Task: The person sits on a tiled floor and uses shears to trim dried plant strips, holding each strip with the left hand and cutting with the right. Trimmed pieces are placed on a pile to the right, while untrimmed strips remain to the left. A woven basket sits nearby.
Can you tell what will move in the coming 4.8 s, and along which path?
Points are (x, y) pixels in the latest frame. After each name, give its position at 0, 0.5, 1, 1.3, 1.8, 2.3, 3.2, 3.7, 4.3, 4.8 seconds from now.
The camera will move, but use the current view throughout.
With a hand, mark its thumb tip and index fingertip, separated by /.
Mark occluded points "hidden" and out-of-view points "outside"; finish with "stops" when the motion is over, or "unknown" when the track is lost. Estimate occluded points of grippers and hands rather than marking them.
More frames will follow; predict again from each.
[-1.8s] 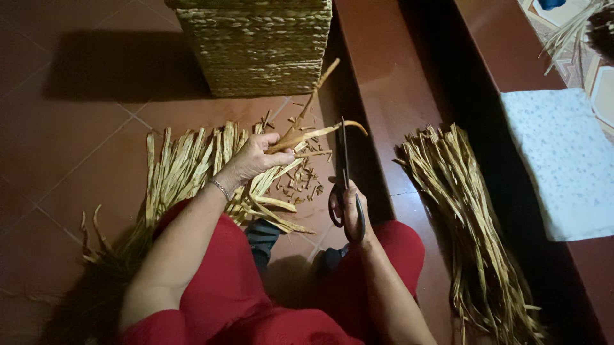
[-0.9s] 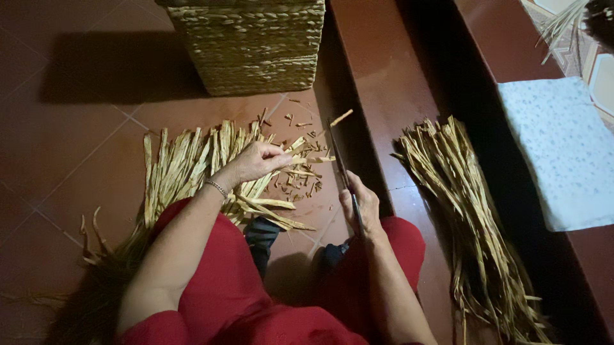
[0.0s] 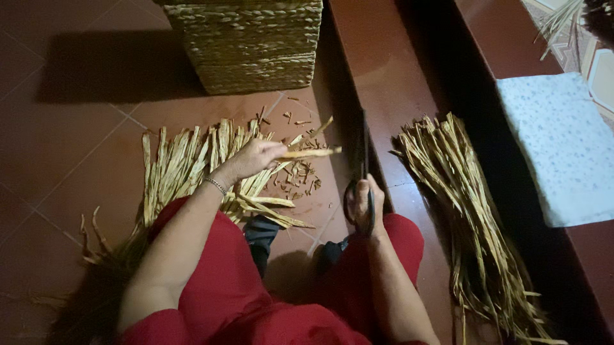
large black shears: (363, 176) (363, 166) (413, 167) (524, 202) (590, 344) outside outside (483, 232) (405, 172) (396, 168)
small bunch of dried plant strips: (269, 160) (307, 173) (326, 182) (390, 177) (459, 224) (475, 251) hidden hidden hidden hidden
left hand: (285, 151)/(285, 162) (319, 169)/(325, 148) (312, 201)/(317, 186) (297, 189)/(299, 178) (403, 131)/(407, 134) (377, 192)/(382, 181) (301, 157)/(298, 148) (242, 174)/(233, 166) (247, 197)/(226, 185) (251, 198)/(227, 182)
right hand: (362, 179)/(353, 185) (333, 169)/(346, 158) (380, 167)/(397, 157) (490, 184)/(507, 178) (564, 312)/(560, 306) outside outside (524, 237)/(474, 219) (418, 167)/(392, 168) (405, 165)/(383, 169)

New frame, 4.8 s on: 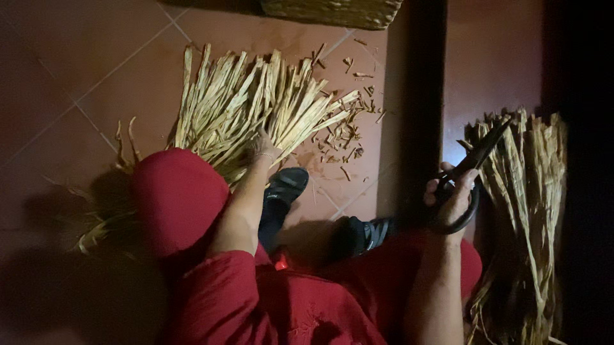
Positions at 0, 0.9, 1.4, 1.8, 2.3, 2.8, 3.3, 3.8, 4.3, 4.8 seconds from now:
large black shears: (464, 172) (437, 159) (410, 143) (432, 140) (420, 145) (431, 149) (416, 150) (406, 149) (403, 153) (392, 157)
small bunch of dried plant strips: (270, 130) (276, 123) (342, 111) (374, 145) (374, 155) (378, 151) (377, 148) (372, 142) (356, 120) (349, 117)
left hand: (284, 149)/(263, 125) (291, 119)/(284, 113) (344, 123)/(344, 126) (353, 161)/(361, 141) (364, 179)/(361, 168) (378, 122)/(373, 130) (394, 138)/(395, 136) (390, 139)/(390, 138) (379, 112)/(375, 117) (373, 116)/(364, 115)
right hand: (478, 174)/(445, 166) (445, 154)/(419, 154) (390, 138)/(398, 127) (390, 145)/(407, 133) (379, 155)/(394, 139) (388, 161)/(401, 140) (375, 161)/(391, 144) (373, 157)/(384, 145) (405, 164)/(392, 141) (389, 165)/(393, 142)

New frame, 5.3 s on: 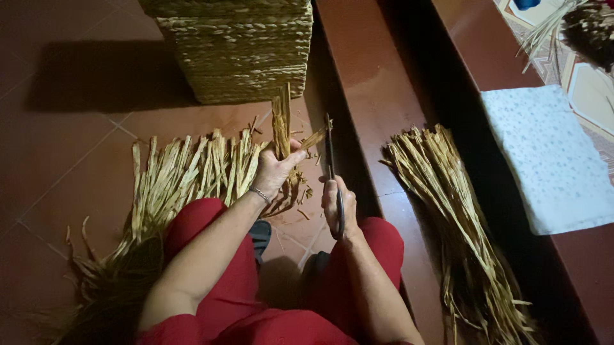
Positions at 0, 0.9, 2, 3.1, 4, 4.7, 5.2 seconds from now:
large black shears: (333, 177) (335, 177) (349, 171) (354, 173) (359, 175) (324, 178) (327, 178)
small bunch of dried plant strips: (285, 158) (289, 159) (287, 162) (305, 178) (301, 182) (282, 164) (287, 167)
left hand: (302, 153)/(298, 150) (303, 157)/(305, 150) (292, 146)/(304, 148) (315, 181)/(321, 173) (318, 186)/(315, 189) (300, 159)/(296, 157) (307, 164)/(304, 167)
right hand: (333, 181)/(323, 180) (336, 180)/(322, 185) (347, 176)/(335, 176) (331, 178)/(340, 169) (336, 178)/(348, 166) (328, 182)/(318, 172) (332, 184)/(319, 181)

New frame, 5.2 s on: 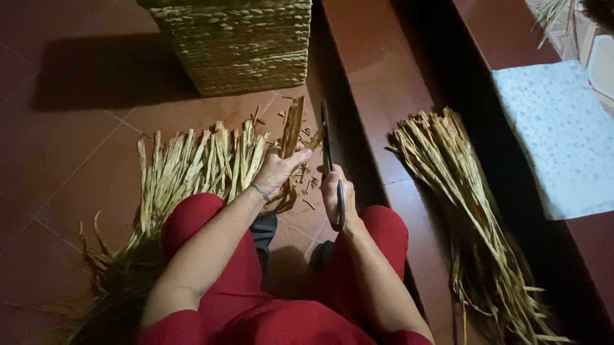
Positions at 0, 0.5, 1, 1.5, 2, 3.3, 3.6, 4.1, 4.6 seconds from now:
large black shears: (330, 166) (350, 163) (367, 160) (367, 159) (358, 161) (329, 162) (330, 164) (352, 163) (359, 161)
small bunch of dried plant strips: (289, 156) (302, 161) (315, 172) (319, 172) (313, 168) (291, 154) (291, 153) (301, 162) (314, 173)
left hand: (309, 153)/(306, 156) (313, 165)/(314, 164) (331, 178)/(327, 163) (327, 183)/(325, 165) (318, 167)/(320, 166) (299, 146)/(299, 150) (301, 147)/(300, 150) (309, 156)/(307, 152) (323, 174)/(326, 169)
right hand: (335, 172)/(322, 169) (332, 169)/(336, 164) (339, 169)/(352, 150) (337, 167)/(352, 150) (328, 168)/(341, 155) (330, 169)/(320, 162) (330, 168)/(319, 164) (334, 164)/(337, 161) (329, 167)/(347, 152)

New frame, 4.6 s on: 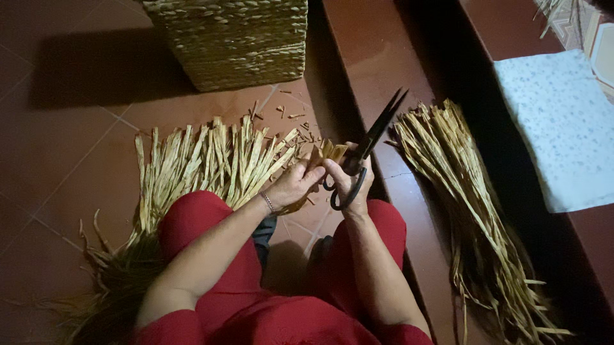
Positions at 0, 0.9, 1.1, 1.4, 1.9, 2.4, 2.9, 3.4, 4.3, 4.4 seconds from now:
large black shears: (358, 155) (344, 152) (342, 151) (358, 150) (412, 150) (466, 188) (471, 199) (438, 196) (343, 176) (344, 176)
small bunch of dried plant strips: (313, 169) (315, 168) (318, 170) (320, 175) (312, 182) (331, 185) (324, 173) (281, 182) (269, 159) (268, 159)
left hand: (322, 169)/(325, 164) (318, 183)/(317, 145) (315, 184)/(323, 143) (321, 186)/(323, 146) (290, 174)/(327, 185) (248, 152)/(257, 155) (223, 123)/(232, 125) (234, 95)/(243, 98) (293, 151)/(295, 150) (294, 150)/(295, 148)
right hand: (328, 162)/(346, 146) (313, 173)/(333, 146) (316, 169)/(331, 146) (331, 161)/(342, 152) (379, 164)/(384, 158) (443, 186)/(449, 183) (446, 195)/(450, 193) (429, 187)/(444, 172) (344, 183)/(341, 171) (345, 183)/(339, 178)

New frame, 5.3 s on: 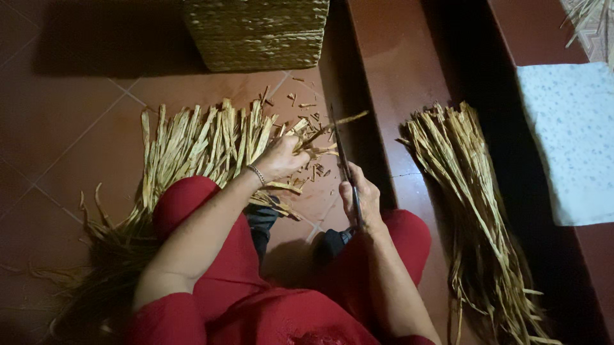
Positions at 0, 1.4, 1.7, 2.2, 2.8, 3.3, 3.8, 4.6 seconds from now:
large black shears: (346, 171) (325, 174) (328, 173) (324, 171) (348, 169) (354, 168) (359, 165) (396, 169)
small bunch of dried plant strips: (291, 153) (251, 141) (251, 145) (248, 150) (243, 155) (242, 150) (276, 159) (325, 179)
left hand: (310, 153)/(305, 154) (253, 112)/(281, 118) (255, 119)/(284, 124) (256, 126)/(283, 132) (250, 133)/(272, 142) (242, 125)/(257, 142) (290, 135)/(304, 136) (321, 197)/(331, 161)
right hand: (342, 180)/(347, 162) (352, 173)/(306, 171) (359, 174)/(308, 167) (356, 171)/(302, 168) (368, 180)/(335, 158) (370, 176)/(339, 165) (329, 173)/(344, 156) (369, 168)/(382, 156)

